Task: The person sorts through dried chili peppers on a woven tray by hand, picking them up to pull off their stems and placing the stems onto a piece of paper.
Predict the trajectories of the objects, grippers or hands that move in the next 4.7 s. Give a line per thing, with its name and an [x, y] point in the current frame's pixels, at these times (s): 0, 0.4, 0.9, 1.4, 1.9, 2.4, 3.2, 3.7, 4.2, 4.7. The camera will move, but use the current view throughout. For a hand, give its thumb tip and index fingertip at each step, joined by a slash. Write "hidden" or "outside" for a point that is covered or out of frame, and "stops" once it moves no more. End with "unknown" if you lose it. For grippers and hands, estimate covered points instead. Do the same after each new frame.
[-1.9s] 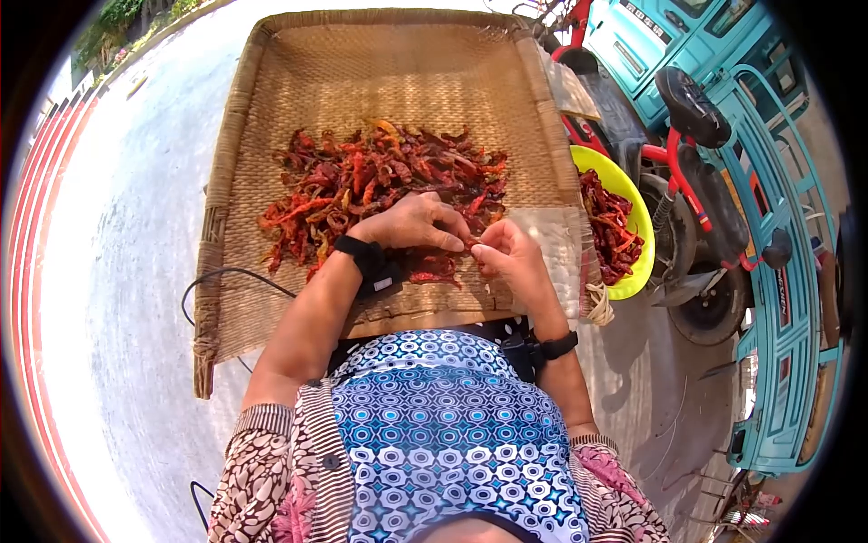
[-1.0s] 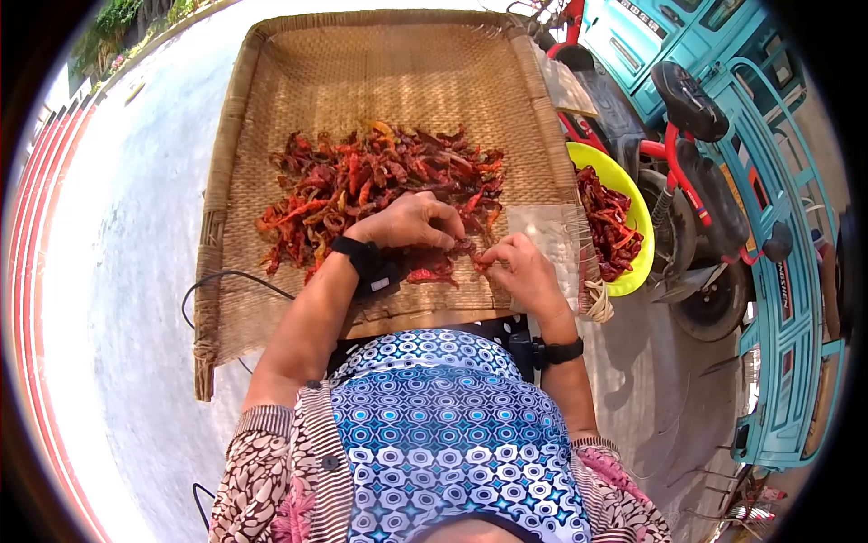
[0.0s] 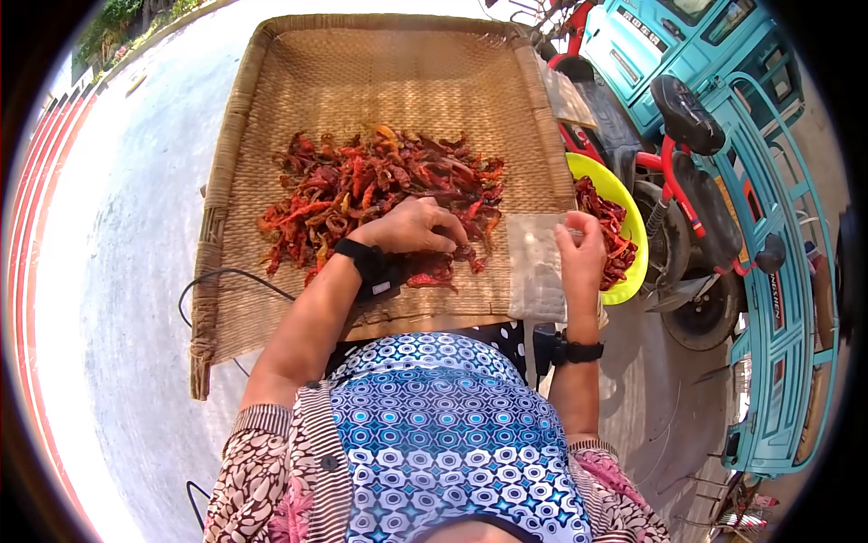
dark red dried chili: [461, 254] [461, 254] [461, 254] [461, 250] [521, 222] hidden hidden hidden hidden hidden
left hand: [451, 249]/[461, 241] [453, 246]/[460, 238] [453, 245]/[458, 238] [454, 252]/[458, 238] [454, 247]/[458, 236] [452, 245]/[463, 229] [452, 222]/[459, 204] [456, 223]/[459, 223] [453, 233]/[460, 225] [453, 225]/[462, 216]
right hand: [560, 225]/[569, 216] [488, 262]/[490, 258] [580, 220]/[587, 212] [471, 254]/[472, 248] [534, 225]/[526, 226] [476, 259]/[485, 254] [476, 235]/[481, 223] [470, 241]/[472, 236] [568, 213]/[563, 211] [482, 219]/[476, 207]

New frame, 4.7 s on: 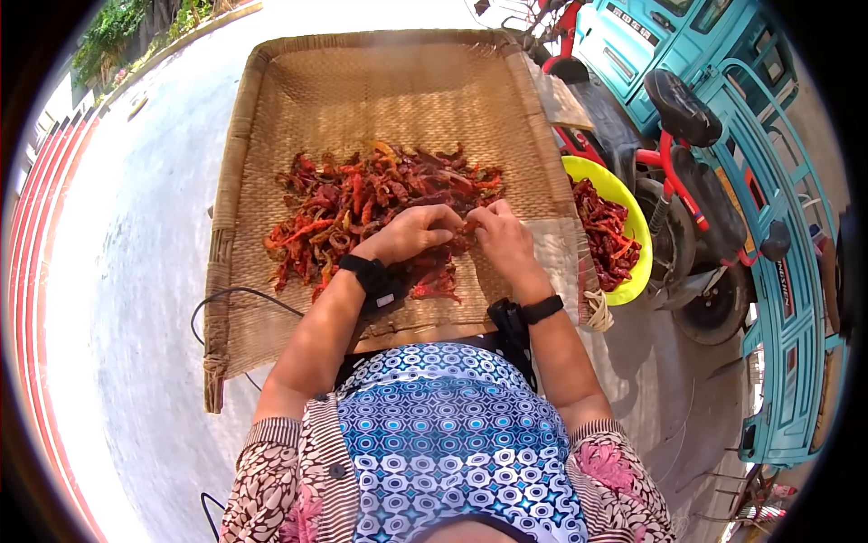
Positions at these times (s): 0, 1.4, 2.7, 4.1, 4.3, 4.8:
left hand: [453, 236]/[461, 226] [456, 238]/[456, 240] [453, 248]/[456, 240] [444, 183]/[455, 182] [421, 154]/[432, 152] [390, 152]/[430, 175]
right hand: [481, 229]/[475, 217] [480, 246]/[478, 248] [474, 255]/[477, 247] [559, 214]/[551, 216] [568, 218]/[559, 216] [439, 255]/[448, 256]

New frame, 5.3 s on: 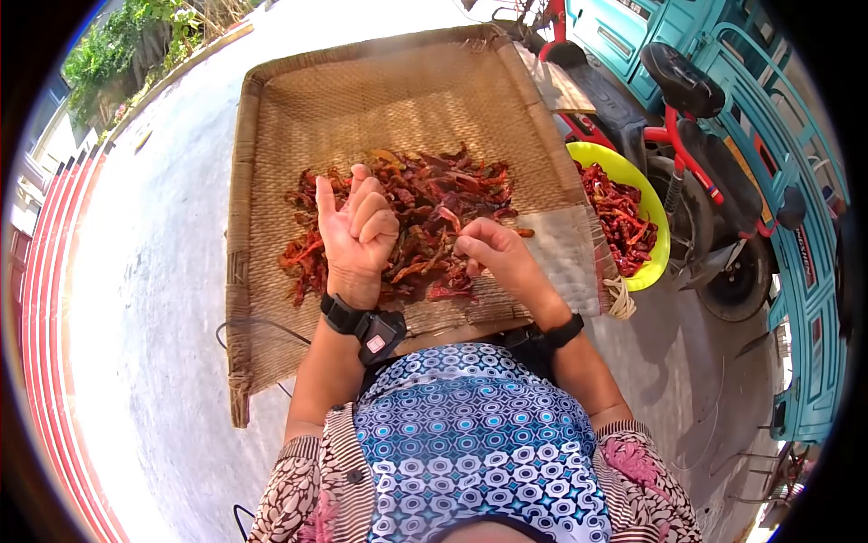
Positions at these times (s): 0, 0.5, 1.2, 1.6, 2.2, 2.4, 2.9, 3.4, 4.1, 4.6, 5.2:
pale red dried chili: [450, 219] [448, 208] [494, 251] hidden hidden hidden hidden hidden hidden hidden hidden
thin dark red dried chili: hidden hidden hidden hidden hidden hidden hidden [457, 256] [577, 202] hidden hidden
thin orange-red dried chili: hidden hidden hidden hidden hidden hidden hidden hidden [434, 269] [453, 260] [639, 209]
left hand: [317, 177]/[354, 168] [390, 171]/[407, 176] [460, 265]/[453, 251] [374, 235]/[364, 231] [442, 246]/[438, 237] [438, 239]/[432, 228] [419, 263]/[419, 253] [449, 261]/[448, 260] [418, 275]/[415, 263] [440, 261]/[434, 261] [439, 260]/[441, 251]
right hand: [459, 238]/[458, 245] [447, 238]/[445, 241] [504, 243]/[505, 243] [585, 221]/[573, 218] [450, 272]/[449, 261] [455, 265]/[450, 262] [628, 217]/[612, 208] [464, 266]/[459, 240] [578, 204]/[563, 201] [467, 258]/[464, 263] [606, 215]/[588, 210]

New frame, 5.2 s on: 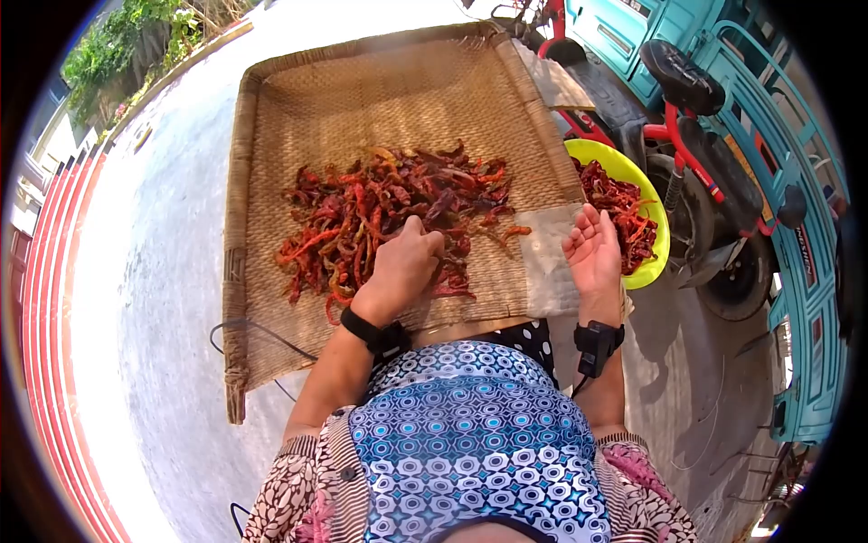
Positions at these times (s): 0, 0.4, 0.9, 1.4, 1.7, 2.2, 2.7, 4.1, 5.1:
slender red dried chili: hidden hidden hidden [472, 266] [592, 206] hidden hidden hidden hidden
pointed red dried chili: hidden hidden hidden hidden hidden [469, 267] [553, 215] hidden hidden
orange dried chili: [518, 231] [518, 231] [518, 231] [518, 231] [518, 231] [518, 231] [518, 231] [514, 238] [466, 288]
left hand: [435, 258]/[437, 248] [458, 263]/[460, 254] [437, 294]/[436, 283] [467, 270]/[468, 262] [440, 278]/[440, 262] [441, 270]/[440, 268] [455, 284]/[463, 268] [462, 262]/[460, 255] [468, 269]/[473, 251]
right hand: [604, 212]/[586, 207] [480, 251]/[473, 252] [611, 217]/[596, 208] [485, 263]/[478, 268] [599, 214]/[581, 211] [481, 265]/[478, 261] [578, 217]/[562, 220] [507, 247]/[516, 241] [528, 257]/[532, 254]

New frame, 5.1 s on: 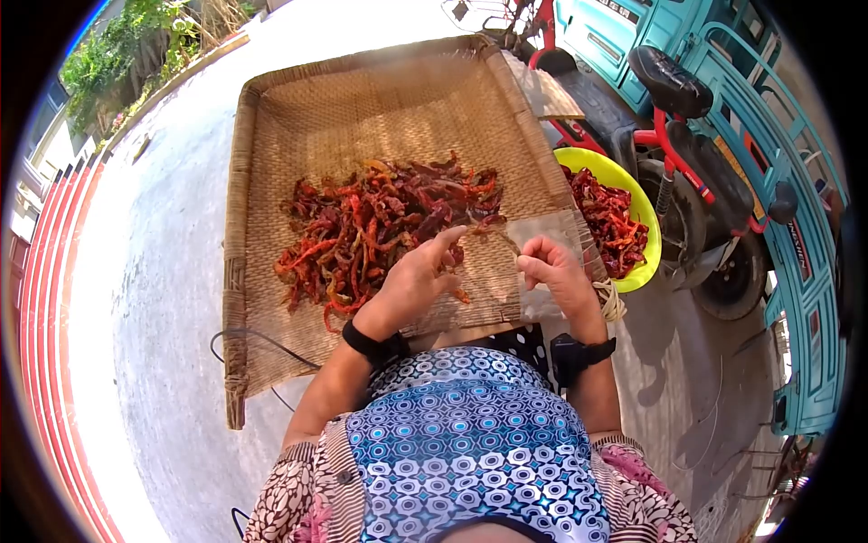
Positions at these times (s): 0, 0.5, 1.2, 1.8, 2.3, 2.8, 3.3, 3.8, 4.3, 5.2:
long dark red dried chili: hidden hidden hidden hidden [476, 193] [460, 206] [446, 283] [600, 181] hidden hidden
left hand: [461, 276]/[465, 258] [463, 289]/[459, 281] [434, 264]/[432, 240] [448, 265]/[456, 254] [458, 268]/[463, 262] [438, 240]/[430, 211] [442, 241]/[450, 234] [434, 286]/[435, 279] [445, 279]/[447, 270] [439, 279]/[444, 237]
right hand: [519, 262]/[523, 259] [475, 294]/[475, 290] [566, 230]/[555, 229] [516, 247]/[508, 251] [477, 200]/[483, 189] [474, 217]/[480, 213] [455, 270]/[450, 266] [597, 210]/[585, 204] [460, 279]/[463, 283] [463, 251]/[471, 249]

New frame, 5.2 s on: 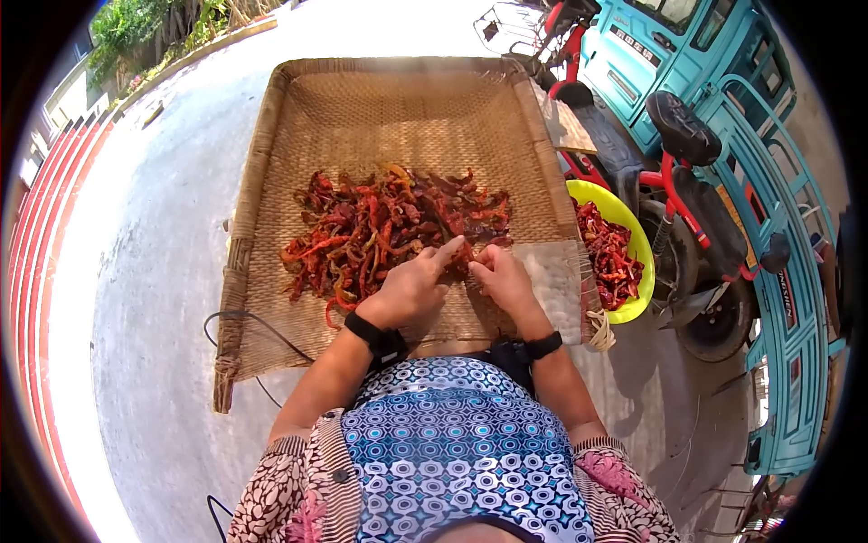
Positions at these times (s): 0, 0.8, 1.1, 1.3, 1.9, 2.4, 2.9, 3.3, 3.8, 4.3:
small red dried chili: [469, 258] [513, 245] hidden hidden hidden hidden hidden hidden hidden hidden
small orange-red dried chili: hidden hidden hidden hidden [490, 251] [491, 250] [466, 271] hidden hidden hidden
short red dried chili: hidden hidden hidden hidden hidden hidden hidden [486, 259] [476, 238] [463, 265]
left hand: [446, 288]/[456, 249] [446, 292]/[462, 265] [446, 293]/[460, 268] [447, 293]/[460, 270] [448, 291]/[463, 256] [448, 290]/[463, 263] [459, 273]/[457, 271] [458, 280]/[461, 273] [452, 273]/[455, 257] [458, 264]/[458, 264]
right hand: [470, 265]/[478, 264] [523, 248]/[520, 244] [468, 257]/[468, 248] [470, 262]/[470, 253] [609, 235]/[601, 231] [501, 246]/[499, 236] [470, 278]/[469, 275] [576, 220]/[563, 217] [480, 240]/[482, 234] [465, 271]/[464, 265]

